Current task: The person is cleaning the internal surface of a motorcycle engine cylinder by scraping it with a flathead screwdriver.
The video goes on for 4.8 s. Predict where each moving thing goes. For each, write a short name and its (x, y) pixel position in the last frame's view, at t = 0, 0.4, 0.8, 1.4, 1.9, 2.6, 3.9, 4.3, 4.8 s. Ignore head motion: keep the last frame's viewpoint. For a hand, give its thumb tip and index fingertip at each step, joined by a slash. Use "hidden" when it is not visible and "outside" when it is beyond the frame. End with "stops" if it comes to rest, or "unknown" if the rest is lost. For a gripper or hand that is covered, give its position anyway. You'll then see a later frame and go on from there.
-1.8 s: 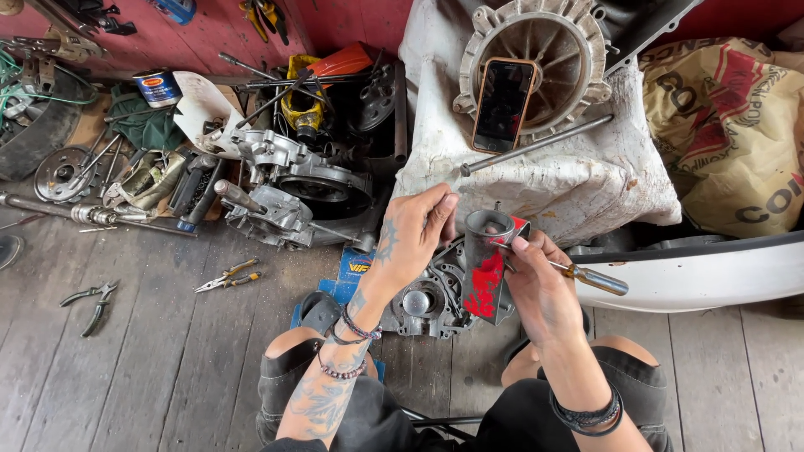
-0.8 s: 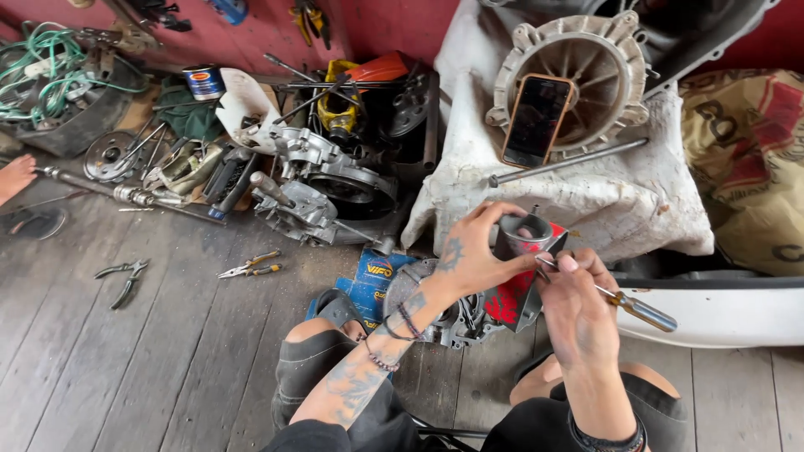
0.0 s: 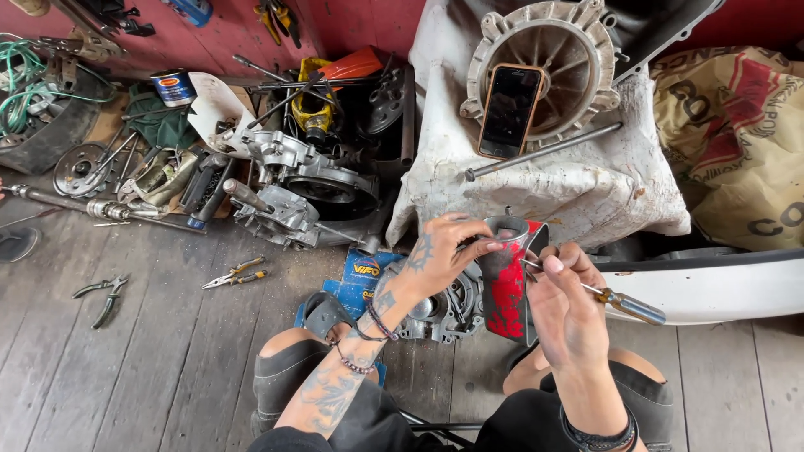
gray metal cylinder with chipped red paint: (510, 276) (509, 276) (508, 266) (511, 267) (486, 281) (487, 298) (477, 278) (478, 283) (484, 276)
flathead screwdriver with blue and amber handle: (598, 293) (605, 293) (603, 287) (601, 280) (585, 272) (596, 367) (560, 356) (557, 364) (552, 348)
left hand: (500, 242)/(495, 247) (493, 266)/(500, 246) (467, 212)/(452, 239) (517, 312)/(511, 231) (501, 284)/(515, 199) (475, 231)/(489, 219) (465, 228)/(473, 197) (468, 235)/(472, 204) (471, 232)/(483, 197)
right hand: (549, 261)/(562, 271) (562, 266)/(576, 273) (567, 260)/(575, 266) (568, 256)/(573, 262) (570, 261)/(564, 269) (543, 303)/(559, 294) (506, 299)/(507, 281) (513, 310)/(521, 300) (508, 285)/(524, 299)

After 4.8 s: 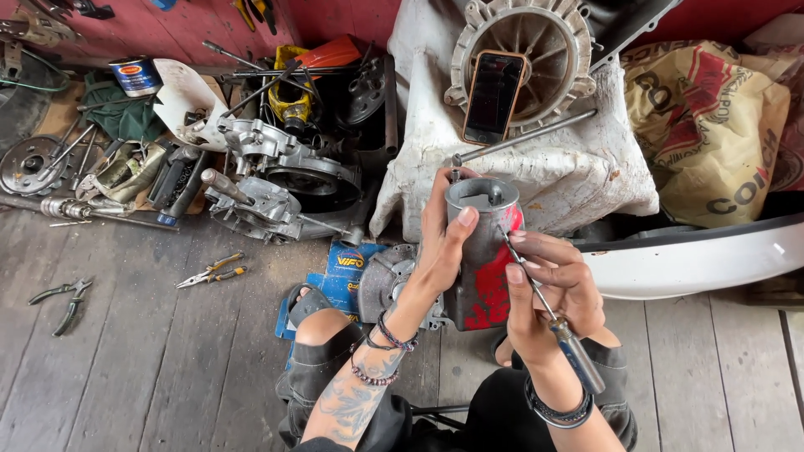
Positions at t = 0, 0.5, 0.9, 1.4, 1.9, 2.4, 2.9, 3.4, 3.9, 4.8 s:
flathead screwdriver with blue and amber handle: (553, 316) (544, 325) (543, 323) (546, 308) (539, 315) (540, 310) (537, 310) (541, 310) (535, 313) (544, 313)
left hand: (472, 210)/(478, 178) (462, 211)/(482, 184) (466, 216)/(482, 186) (467, 207)/(477, 187) (458, 203)/(475, 191) (469, 210)/(477, 193) (465, 213)/(477, 199) (461, 207)/(475, 192) (454, 203)/(469, 188) (458, 209)/(468, 188)
right hand: (510, 259)/(524, 273) (505, 262)/(521, 290) (505, 264)/(521, 289) (510, 247)/(522, 272) (503, 253)/(514, 282) (510, 247)/(519, 277) (504, 244)/(514, 273) (507, 248)/(515, 273) (499, 249)/(507, 276) (506, 250)/(517, 278)

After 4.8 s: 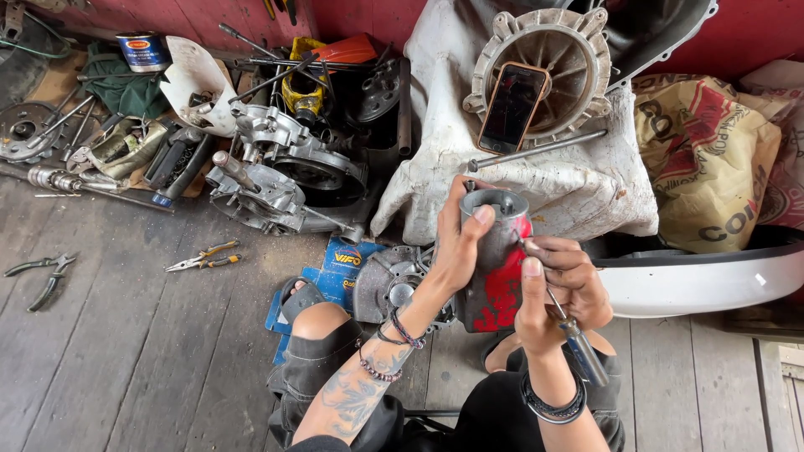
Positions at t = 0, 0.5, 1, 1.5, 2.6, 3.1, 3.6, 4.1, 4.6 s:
gray metal cylinder with chipped red paint: (494, 260) (490, 264) (472, 265) (450, 266) (460, 261) stops
flathead screwdriver with blue and amber handle: (563, 318) (563, 319) (543, 322) (516, 322) (527, 317) (523, 323) stops
left hand: (486, 210)/(491, 192) (494, 223)/(492, 199) (469, 220)/(469, 201) (445, 224)/(447, 201) (460, 234)/(449, 202) (451, 229)/(449, 200) stops
right hand: (529, 254)/(537, 282) (532, 258)/(540, 283) (512, 265)/(522, 290) (484, 265)/(498, 288) (507, 259)/(514, 286) (497, 263)/(504, 290) stops

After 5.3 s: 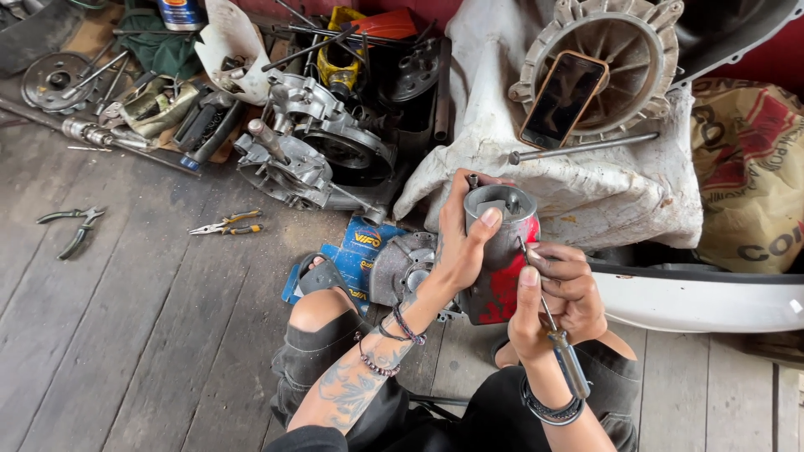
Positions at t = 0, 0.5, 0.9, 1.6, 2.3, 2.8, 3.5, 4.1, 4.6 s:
gray metal cylinder with chipped red paint: (499, 254) (504, 256) (498, 253) (500, 258) (535, 238) (530, 216) (517, 247) (512, 270) (511, 269)
flathead screwdriver with blue and amber handle: (553, 326) (562, 325) (554, 328) (553, 334) (601, 318) (598, 280) (579, 314) (578, 321) (573, 324)
left hand: (497, 212)/(497, 186) (503, 221)/(501, 190) (492, 216)/(495, 187) (494, 221)/(500, 190) (532, 206)/(540, 189) (526, 177)/(527, 170) (507, 202)/(510, 188) (516, 221)/(521, 211) (509, 217)/(511, 206)
right hand: (528, 262)/(535, 289) (538, 264)/(544, 287) (531, 265)/(536, 287) (526, 269)/(533, 291) (561, 269)/(583, 289) (553, 239)/(571, 256) (549, 257)/(563, 282) (554, 255)/(558, 282) (556, 258)/(555, 283)

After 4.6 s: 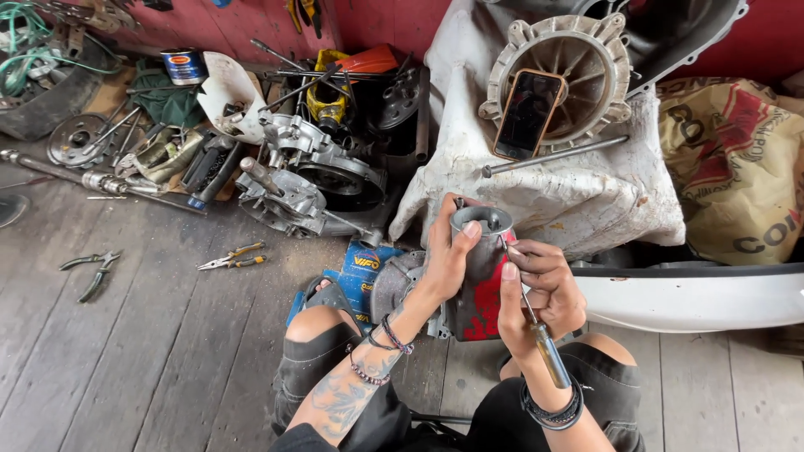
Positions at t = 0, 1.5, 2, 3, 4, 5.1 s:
flathead screwdriver with blue and amber handle: (535, 321) (526, 324) (526, 325) (534, 319) (517, 329) (523, 319)
left hand: (473, 225)/(478, 214) (471, 222)/(488, 200) (469, 220)/(489, 200) (479, 223)/(482, 207) (472, 227)/(485, 207) (476, 231)/(481, 226)

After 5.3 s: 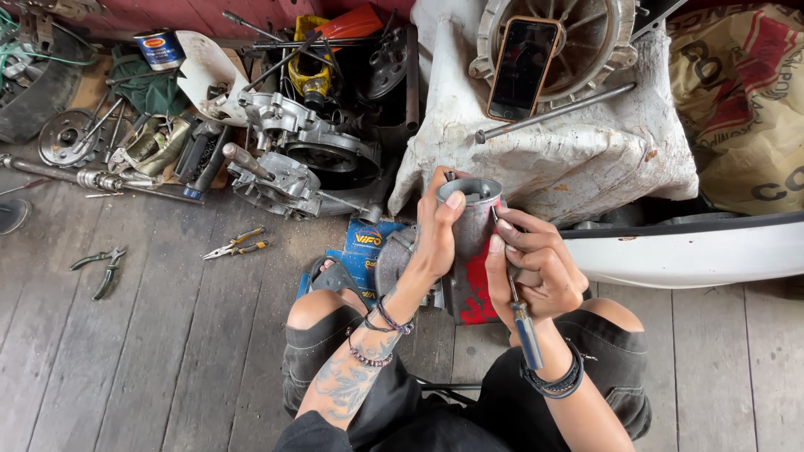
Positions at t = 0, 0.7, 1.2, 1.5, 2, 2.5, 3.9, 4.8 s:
gray metal cylinder with chipped red paint: (472, 250) (472, 251) (473, 247) (478, 249) (466, 231) (489, 243) (529, 236) (381, 292)
flathead screwdriver with blue and amber handle: (516, 300) (514, 306) (509, 302) (519, 300) (556, 263) (557, 254) (607, 255) (453, 256)
left hand: (459, 203)/(473, 196) (460, 200)/(471, 196) (456, 186)/(473, 179) (484, 204)/(481, 179) (449, 177)/(448, 151) (486, 170)/(496, 157) (547, 236)/(527, 194) (358, 263)/(338, 258)
right hand: (495, 233)/(503, 261) (491, 237)/(497, 263) (486, 235)/(496, 261) (493, 233)/(506, 252) (501, 227)/(516, 243) (502, 227)/(517, 236) (568, 213)/(569, 235) (433, 239)/(426, 248)

